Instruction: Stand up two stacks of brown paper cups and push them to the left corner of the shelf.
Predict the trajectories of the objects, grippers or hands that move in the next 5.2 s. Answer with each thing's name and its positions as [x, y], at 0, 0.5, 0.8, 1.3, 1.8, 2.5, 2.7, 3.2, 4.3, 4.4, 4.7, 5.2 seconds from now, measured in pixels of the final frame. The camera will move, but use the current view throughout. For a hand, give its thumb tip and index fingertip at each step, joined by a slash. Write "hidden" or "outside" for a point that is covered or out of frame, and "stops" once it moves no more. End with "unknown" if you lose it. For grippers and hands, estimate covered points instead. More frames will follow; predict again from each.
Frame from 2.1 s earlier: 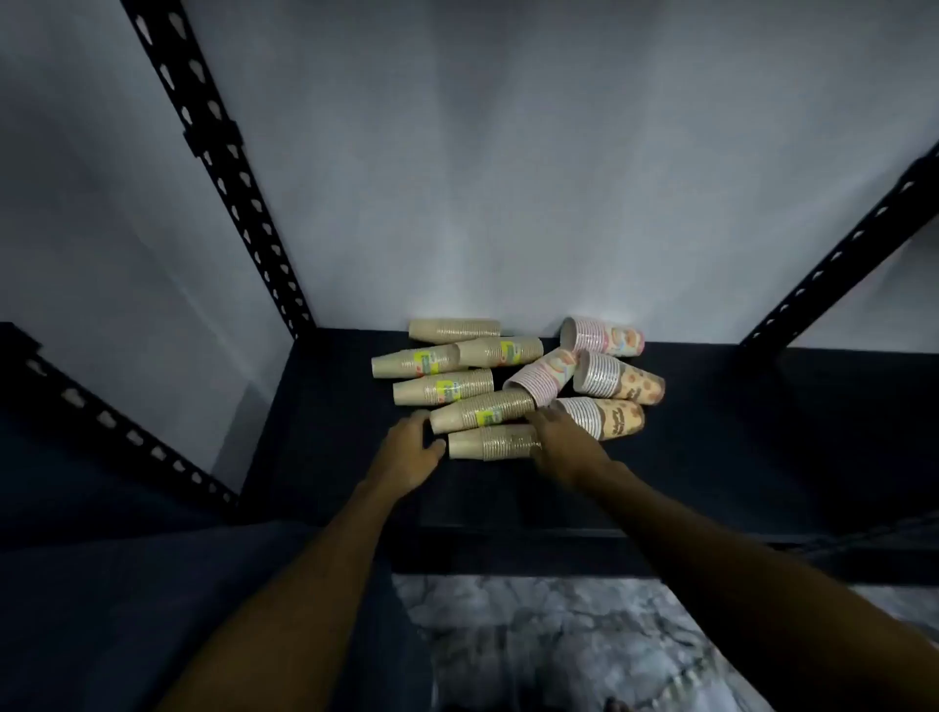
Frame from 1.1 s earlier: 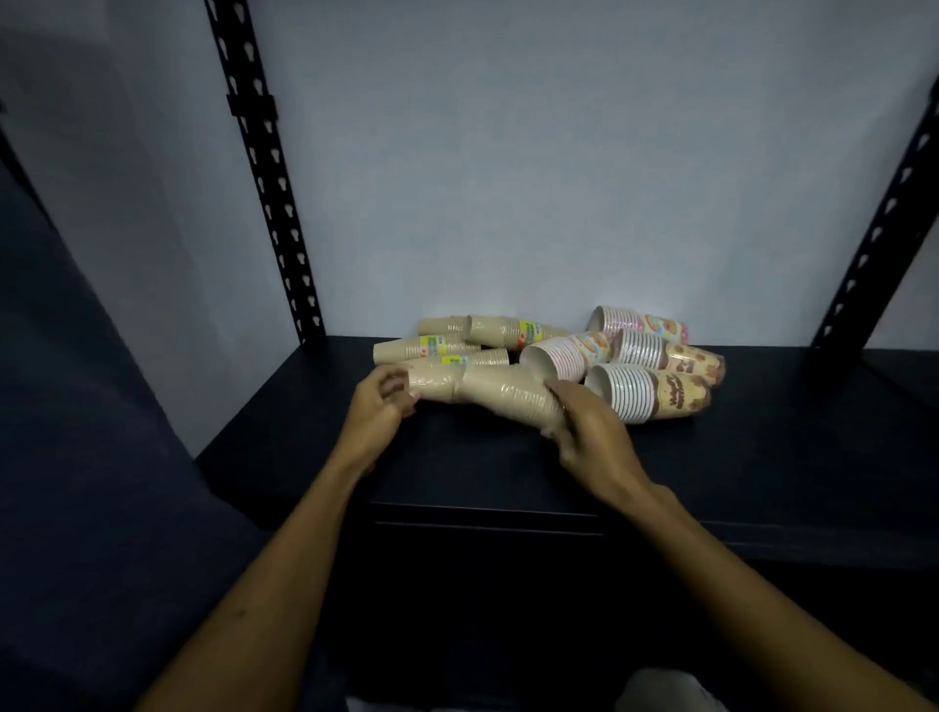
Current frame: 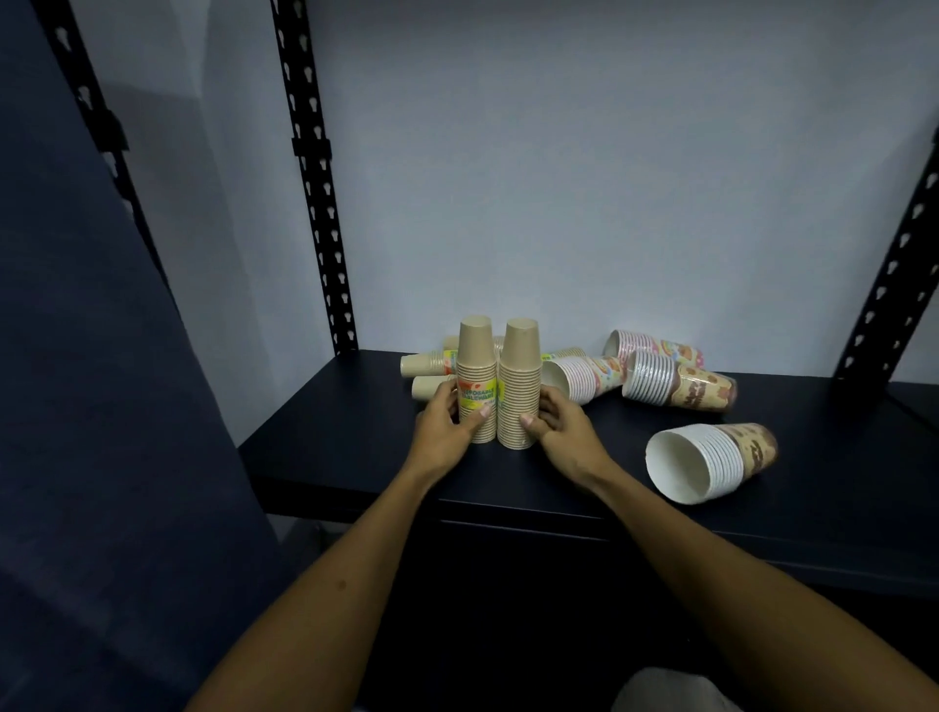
stack of brown paper cups: [518, 385] [518, 384] [518, 383] [517, 382] [518, 381] [519, 381] [519, 379] [517, 381] [352, 360] [352, 354] stops
stack of brown paper cups: [477, 380] [477, 379] [476, 381] [476, 380] [476, 381] [477, 381] [475, 380] [475, 382] [312, 366] [313, 360] stops
left hand: [490, 408]/[473, 377] [491, 418]/[471, 383] [488, 418]/[469, 384] [489, 419]/[470, 385] [489, 419]/[470, 384] [490, 419]/[470, 385] [490, 419]/[470, 385] [487, 422]/[469, 388] [326, 402]/[310, 383] [328, 394]/[310, 376] stops
right hand: [523, 421]/[524, 389] [507, 420]/[522, 390] [515, 422]/[527, 389] [514, 420]/[527, 391] [524, 422]/[527, 391] [518, 422]/[528, 394] [517, 421]/[524, 398] [517, 422]/[525, 404] [354, 395]/[364, 378] [355, 387]/[364, 371] [356, 382]/[365, 365] [360, 384]/[371, 367]

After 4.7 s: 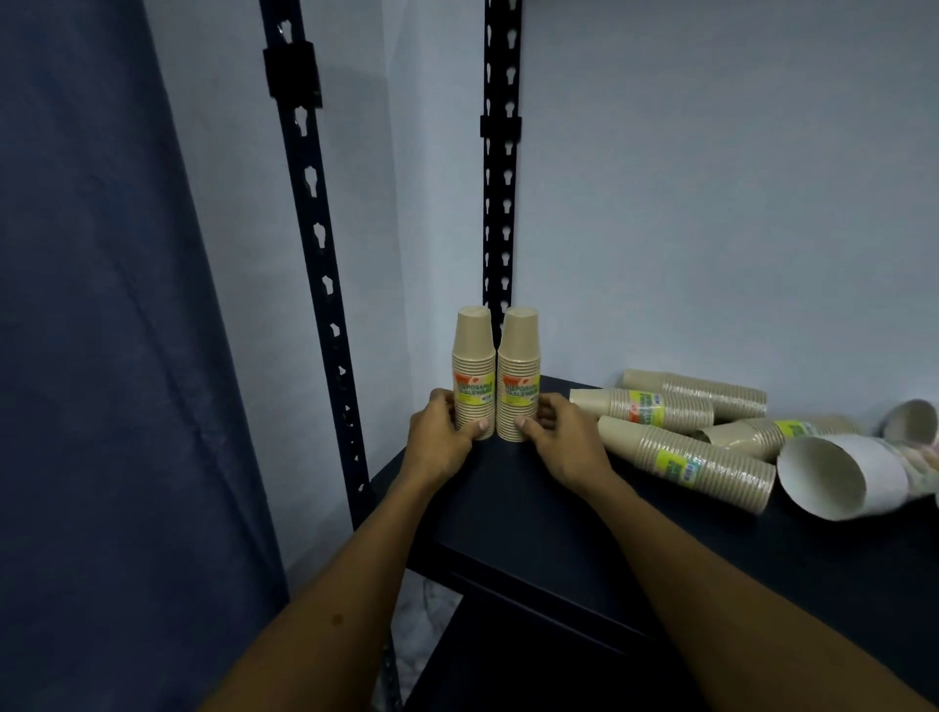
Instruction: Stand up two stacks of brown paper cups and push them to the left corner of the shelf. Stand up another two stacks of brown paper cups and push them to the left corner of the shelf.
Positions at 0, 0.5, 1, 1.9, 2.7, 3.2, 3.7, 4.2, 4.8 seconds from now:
stack of brown paper cups: [685, 462] [685, 462] [685, 462] [685, 462] [742, 446] [819, 426] [819, 430] [811, 438] [804, 434]
stack of brown paper cups: [641, 408] [641, 408] [641, 408] [641, 408] [641, 408] [652, 411] [646, 401] [702, 418] [693, 414]
left hand: [487, 421]/[464, 397] [487, 425]/[466, 399] [486, 427]/[467, 397] [458, 452]/[449, 452] [618, 464]/[572, 421] [610, 395]/[551, 394] [598, 382]/[574, 375] [703, 377]/[699, 336] [684, 474]/[665, 425]
right hand: [518, 416]/[527, 394] [522, 419]/[534, 398] [521, 421]/[536, 404] [623, 470]/[616, 457] [783, 492]/[773, 447] [783, 487]/[792, 448] [776, 482]/[784, 448] [759, 485]/[767, 450] [745, 477]/[768, 434]

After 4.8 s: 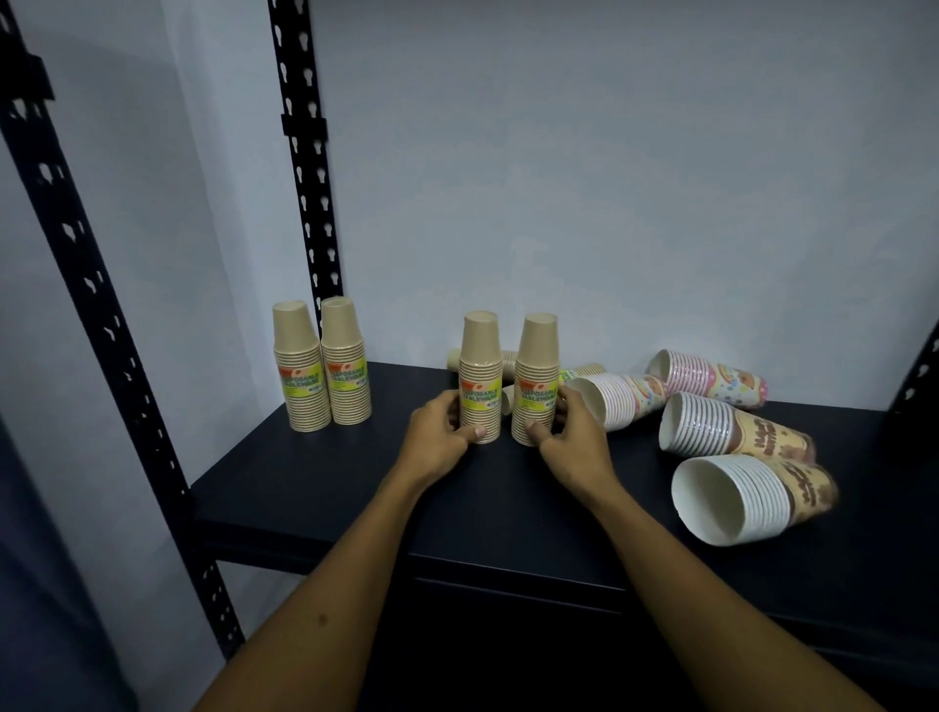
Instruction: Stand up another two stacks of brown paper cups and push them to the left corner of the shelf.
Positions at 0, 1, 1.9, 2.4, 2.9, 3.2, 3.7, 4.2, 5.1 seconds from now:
stack of brown paper cups: [536, 379] [530, 379] [383, 392] [362, 384] stops
stack of brown paper cups: [480, 377] [487, 377] [323, 397] [301, 389] stops
left hand: [485, 428]/[472, 390] [492, 432]/[476, 400] [335, 452]/[316, 422] [314, 443]/[293, 415] [315, 435]/[294, 420] [312, 440]/[294, 445] [310, 440]/[294, 455] stops
right hand: [526, 422]/[541, 386] [523, 424]/[536, 397] [372, 443]/[391, 416] [349, 436]/[368, 404] [355, 440]/[369, 415] [355, 433]/[376, 404] [358, 432]/[376, 416] stops

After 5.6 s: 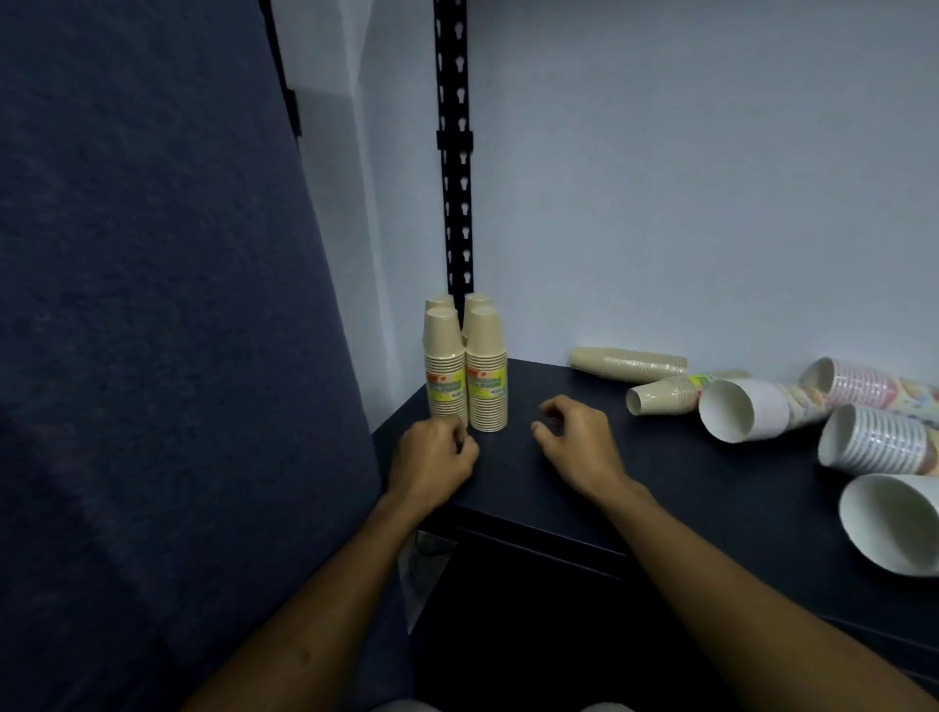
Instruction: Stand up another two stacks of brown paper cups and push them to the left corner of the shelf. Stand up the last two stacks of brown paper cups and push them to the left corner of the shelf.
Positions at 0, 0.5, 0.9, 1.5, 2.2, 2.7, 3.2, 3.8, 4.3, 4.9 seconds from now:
stack of brown paper cups: [682, 392] [682, 392] [683, 393] [674, 366] [699, 358] [688, 356] [692, 355] [656, 368] [518, 385] [509, 386]
stack of brown paper cups: [628, 364] [628, 364] [628, 364] [610, 360] [643, 348] [641, 343] [651, 349] [615, 363] [476, 392] [463, 392]
left hand: [466, 438]/[459, 450] [570, 413]/[564, 419] [585, 399]/[577, 395] [585, 381]/[585, 350] [636, 342]/[605, 298] [664, 342]/[624, 311] [644, 393]/[630, 357] [629, 409]/[603, 382] [497, 438]/[469, 404] [477, 447]/[447, 422]
right hand: [534, 422]/[543, 406] [711, 413]/[711, 410] [721, 422]/[720, 369] [699, 390]/[705, 353] [693, 379]/[706, 363] [675, 394]/[695, 362] [675, 391]/[699, 363] [653, 409]/[659, 376] [518, 430]/[522, 390] [492, 441]/[501, 386]

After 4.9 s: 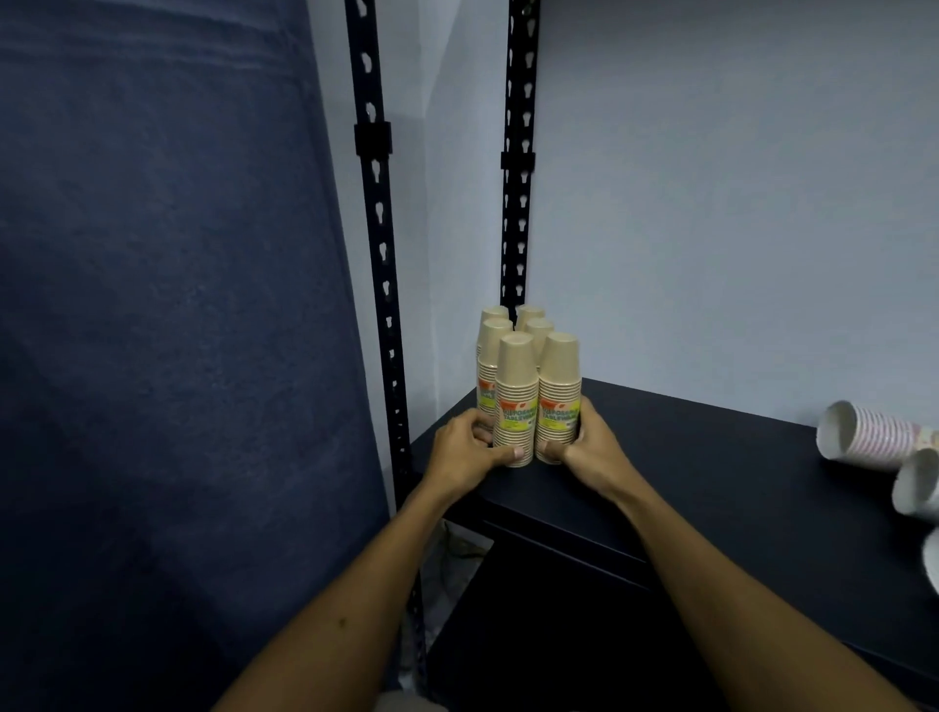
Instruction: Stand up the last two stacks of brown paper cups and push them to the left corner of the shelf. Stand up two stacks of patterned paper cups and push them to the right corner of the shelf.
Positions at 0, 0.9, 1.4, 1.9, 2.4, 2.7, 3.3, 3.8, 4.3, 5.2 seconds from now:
stack of brown paper cups: [515, 399] [511, 398] [512, 396] [511, 395] [512, 397] [534, 417] stops
stack of pink patterned cups: [885, 437] [885, 437] [885, 437] [885, 437] [885, 437] [885, 437] [885, 437] [913, 442] [869, 419] outside
stack of brown patterned cups: [932, 561] [932, 561] [932, 561] [932, 561] [932, 561] [932, 561] outside outside outside outside
left hand: [523, 453]/[495, 427] [520, 450]/[494, 427] [520, 448]/[494, 426] [520, 449]/[493, 425] [511, 450]/[484, 442] [579, 474]/[571, 486] [846, 536]/[842, 536] [859, 460]/[883, 390] [854, 455]/[826, 423] outside
right hand: [538, 449]/[550, 397] [538, 449]/[552, 401] [539, 450]/[553, 402] [538, 450]/[552, 402] [557, 458]/[587, 411] [643, 503]/[641, 491] outside outside outside outside

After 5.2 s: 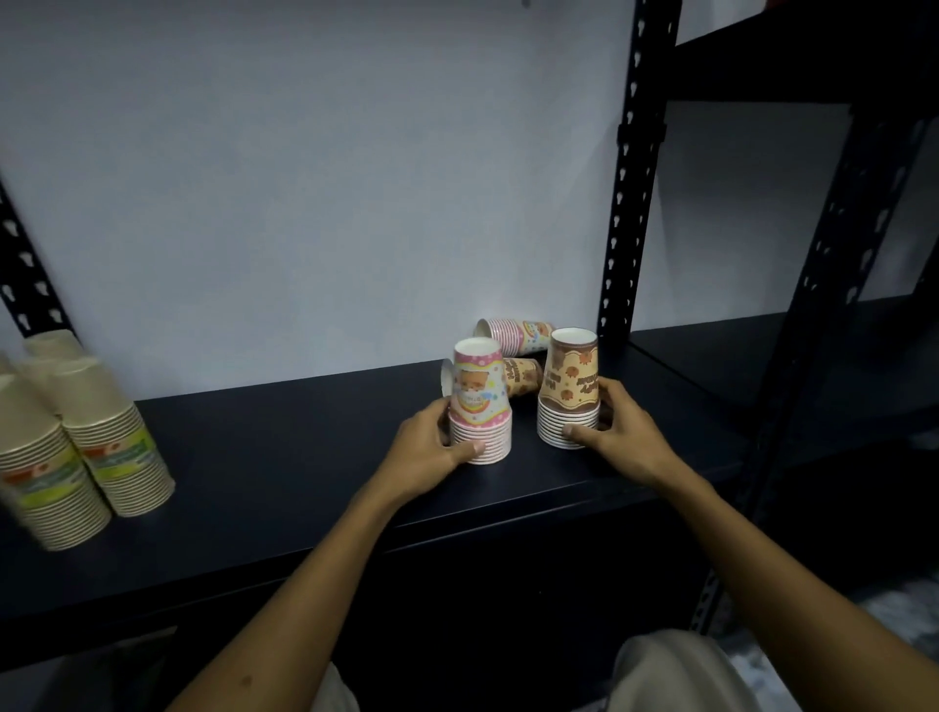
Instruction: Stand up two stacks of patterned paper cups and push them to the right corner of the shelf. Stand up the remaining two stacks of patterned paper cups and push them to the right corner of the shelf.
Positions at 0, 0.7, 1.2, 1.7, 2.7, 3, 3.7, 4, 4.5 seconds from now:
stack of pink patterned cups: [480, 399] [574, 366] [574, 348] stops
stack of brown patterned cups: [569, 388] [634, 371] [631, 348] stops
stack of brown patterned cups: [506, 377] [506, 377] [506, 377] [506, 377] [506, 377] [506, 377] [506, 377] [506, 377] [469, 384]
left hand: [482, 446]/[470, 405] [578, 401]/[557, 367] [575, 384]/[550, 361] [575, 385]/[556, 363] [576, 384]/[558, 363] [577, 385]/[557, 360] [442, 405]/[441, 399] [402, 418]/[383, 417] [400, 419]/[380, 414]
right hand: [563, 431]/[581, 379] [623, 409]/[645, 364] [607, 379]/[636, 350] [625, 387]/[642, 348] [622, 387]/[648, 346] [621, 388]/[654, 347] [610, 409]/[619, 403] [530, 370]/[535, 399] [454, 357]/[483, 377]

